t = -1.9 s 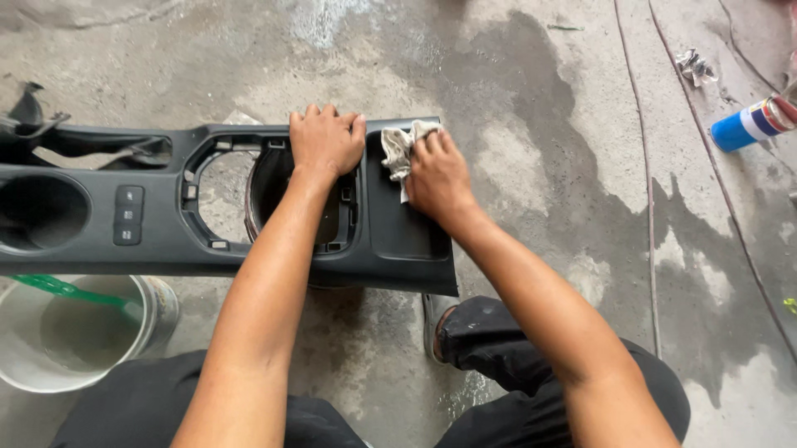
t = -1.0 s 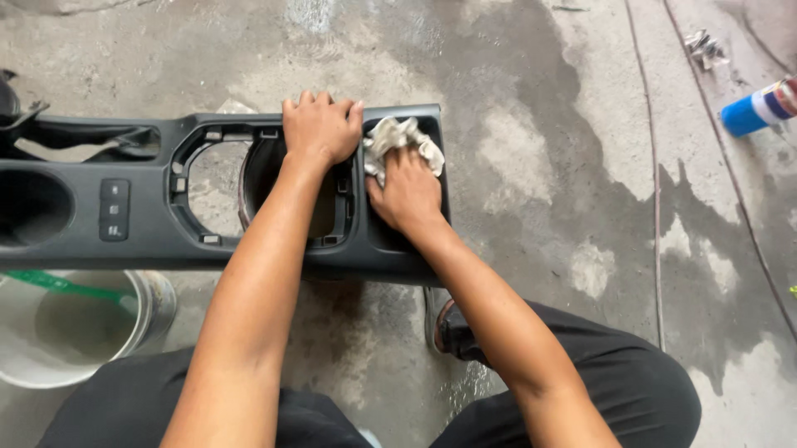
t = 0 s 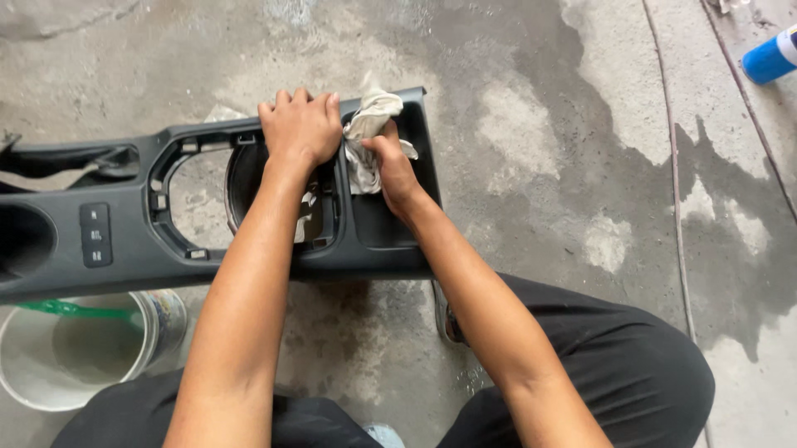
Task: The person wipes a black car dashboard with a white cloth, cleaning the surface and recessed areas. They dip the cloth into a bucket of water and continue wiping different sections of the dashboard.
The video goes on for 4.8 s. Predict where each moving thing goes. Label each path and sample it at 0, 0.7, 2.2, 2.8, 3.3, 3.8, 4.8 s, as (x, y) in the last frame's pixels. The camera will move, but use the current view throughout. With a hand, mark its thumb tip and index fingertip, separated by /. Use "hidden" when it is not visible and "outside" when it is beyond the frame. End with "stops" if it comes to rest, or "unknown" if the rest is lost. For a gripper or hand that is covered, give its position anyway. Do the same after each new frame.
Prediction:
black car center console panel: (132, 221) (126, 223) (155, 215) (155, 218) (149, 220) (133, 221) (113, 223)
white cloth: (370, 131) (365, 163) (398, 222) (400, 223) (396, 120) (378, 219) (359, 167)
left hand: (340, 91)/(332, 92) (334, 93)/(325, 97) (338, 84)/(330, 93) (369, 104)/(335, 100) (370, 110)/(337, 98) (357, 101)/(328, 95) (341, 119)/(320, 106)
right hand: (362, 137)/(354, 107) (347, 157)/(345, 132) (408, 258)/(419, 244) (422, 265)/(420, 243) (422, 151)/(418, 138) (410, 233)/(399, 231) (376, 201)/(369, 191)

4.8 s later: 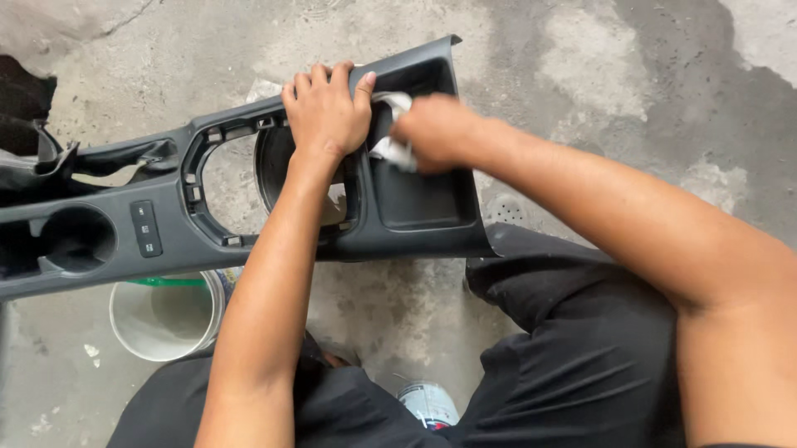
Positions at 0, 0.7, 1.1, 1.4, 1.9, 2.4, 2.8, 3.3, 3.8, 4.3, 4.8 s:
white cloth: (392, 131) (367, 116) (377, 163) (368, 126) (393, 168) (417, 178) (378, 79) (401, 85) (412, 79) (392, 83) (387, 91)
left hand: (369, 78)/(347, 65) (341, 79)/(334, 71) (342, 79)/(336, 70) (339, 74)/(336, 70) (341, 75)/(339, 70) (347, 74)/(344, 70) (349, 75)/(345, 69) (347, 72)/(349, 69) (344, 70)/(351, 67) stops
right hand: (413, 167)/(406, 156) (361, 139)/(358, 128) (388, 165)/(384, 159) (346, 148)/(358, 132) (400, 256)/(405, 233) (423, 232)/(434, 220) (383, 122)/(378, 114) (394, 127)/(412, 110) (396, 129)/(412, 111) (394, 142)/(397, 121) (392, 153)/(381, 119)

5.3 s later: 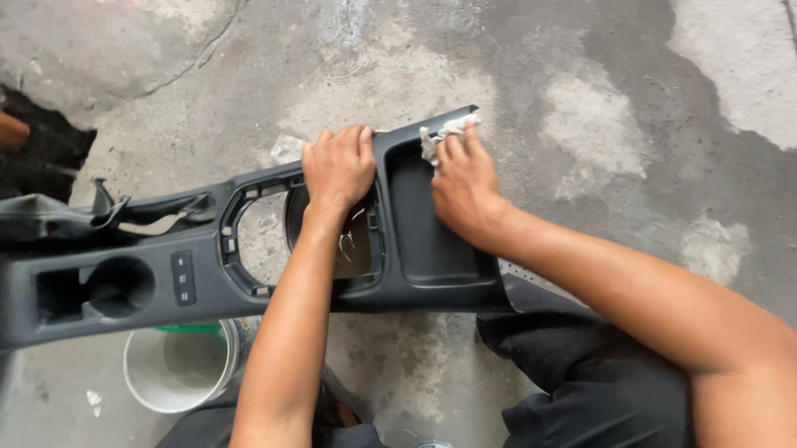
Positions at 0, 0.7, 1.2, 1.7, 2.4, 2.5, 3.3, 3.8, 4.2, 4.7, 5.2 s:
black car center console panel: (208, 255) (206, 250) (202, 260) (202, 267) (207, 260) (239, 269) (358, 266) (328, 305) stops
white cloth: (445, 133) (441, 140) (431, 148) (430, 151) (449, 135) (470, 122) (524, 149) (557, 98) (300, 232) (330, 240) (304, 235)
left hand: (366, 132)/(366, 139) (356, 135)/(342, 142) (218, 208)/(195, 196) (223, 312)/(200, 226) (189, 351)/(179, 222) (215, 361)/(203, 233) (264, 308)/(230, 259) (161, 287)/(112, 294) (168, 291)/(128, 287) (143, 290)/(139, 285) (153, 289)/(144, 285)
right hand: (441, 187)/(456, 169) (448, 194)/(436, 152) (445, 200)/(435, 166) (443, 199)/(432, 166) (468, 178)/(454, 145) (487, 164)/(471, 132) (540, 168)/(514, 152) (578, 106)/(566, 93) (328, 256)/(314, 244) (339, 227)/(329, 228) (331, 254)/(328, 241)

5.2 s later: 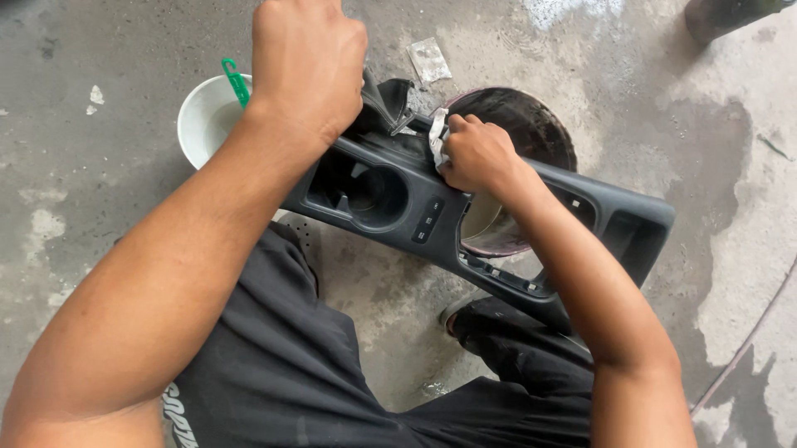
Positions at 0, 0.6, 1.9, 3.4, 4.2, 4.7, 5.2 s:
black car center console panel: (451, 209) (454, 207) (451, 209) (444, 218) (439, 198) (450, 203) (448, 202)
white cloth: (438, 137) hidden (416, 139) (417, 140) (479, 133) (473, 133) (323, 70)
left hand: (338, 69)/(337, 59) (352, 89)/(338, 58) (333, 78)/(334, 58) (340, 74)/(345, 58) (355, 60)/(342, 45) (316, 67)/(309, 30) (296, 6)/(271, 22)
right hand: (445, 170)/(449, 159) (378, 143)/(375, 140) (427, 163)/(418, 151) (435, 167)/(425, 154) (499, 122)/(492, 116) (486, 131)/(486, 121) (327, 112)/(333, 95)

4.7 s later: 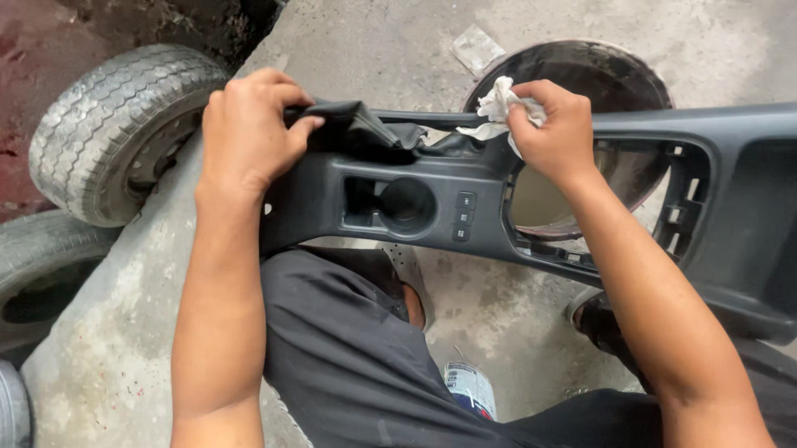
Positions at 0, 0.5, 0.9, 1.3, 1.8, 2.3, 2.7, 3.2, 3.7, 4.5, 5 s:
black car center console panel: (491, 193) (499, 192) (493, 190) (496, 192) (502, 190) (507, 194) (511, 200) (512, 198) (507, 204) (503, 204) (520, 189)
white cloth: (504, 109) (318, 123) (327, 126) (316, 143) (377, 132) (391, 177) (358, 160) (360, 167) (369, 139) (322, 147) (418, 160)
left hand: (320, 122)/(305, 96) (292, 84)/(288, 101) (273, 84)/(286, 129) (280, 75)/(284, 105) (285, 78)/(284, 109) (294, 68)/(291, 92) (300, 59)/(310, 75) (313, 63)/(322, 83) (311, 76)/(319, 88) (303, 81)/(307, 88) (314, 96)/(299, 73)
right hand: (517, 101)/(515, 91) (334, 154)/(334, 139) (312, 144)/(309, 134) (314, 149)/(308, 139) (397, 144)/(394, 136) (366, 141)/(361, 133) (312, 224)/(332, 174) (304, 210)/(329, 161) (296, 209)/(331, 165) (285, 215)/(302, 165) (447, 168)/(445, 116)

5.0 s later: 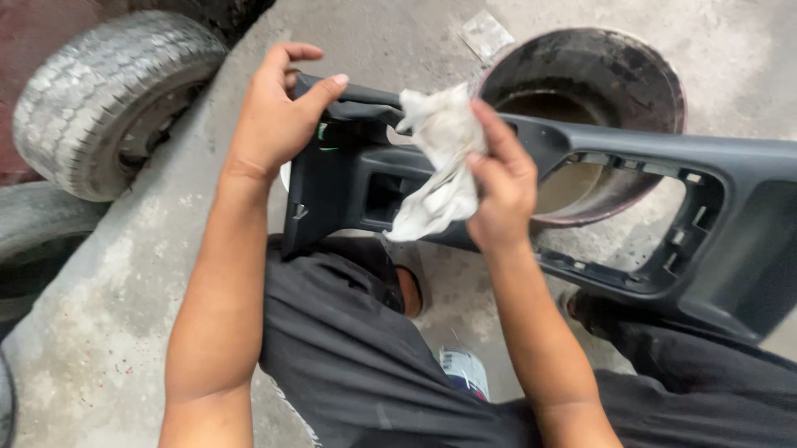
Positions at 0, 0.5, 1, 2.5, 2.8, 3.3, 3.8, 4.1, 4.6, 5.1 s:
black car center console panel: (529, 187) (544, 194) stops
white cloth: (438, 156) (445, 155) (445, 166) (334, 176) (357, 172) hidden hidden hidden (314, 120) outside
left hand: (334, 84)/(319, 59) (390, 132)/(336, 49) (453, 223)/(456, 115) (336, 155)/(319, 141) (361, 180)/(345, 158) (357, 189)/(353, 172) (356, 198)/(354, 189) (354, 196)/(351, 188) (313, 118)/(316, 106) outside
right hand: (467, 165)/(469, 112) (482, 154)/(490, 95) (518, 160)/(477, 104) (520, 141)/(517, 126) (514, 152)/(513, 129) (507, 156)/(509, 130) (495, 157)/(498, 134) (495, 156)/(496, 135) (505, 134)/(496, 115) outside

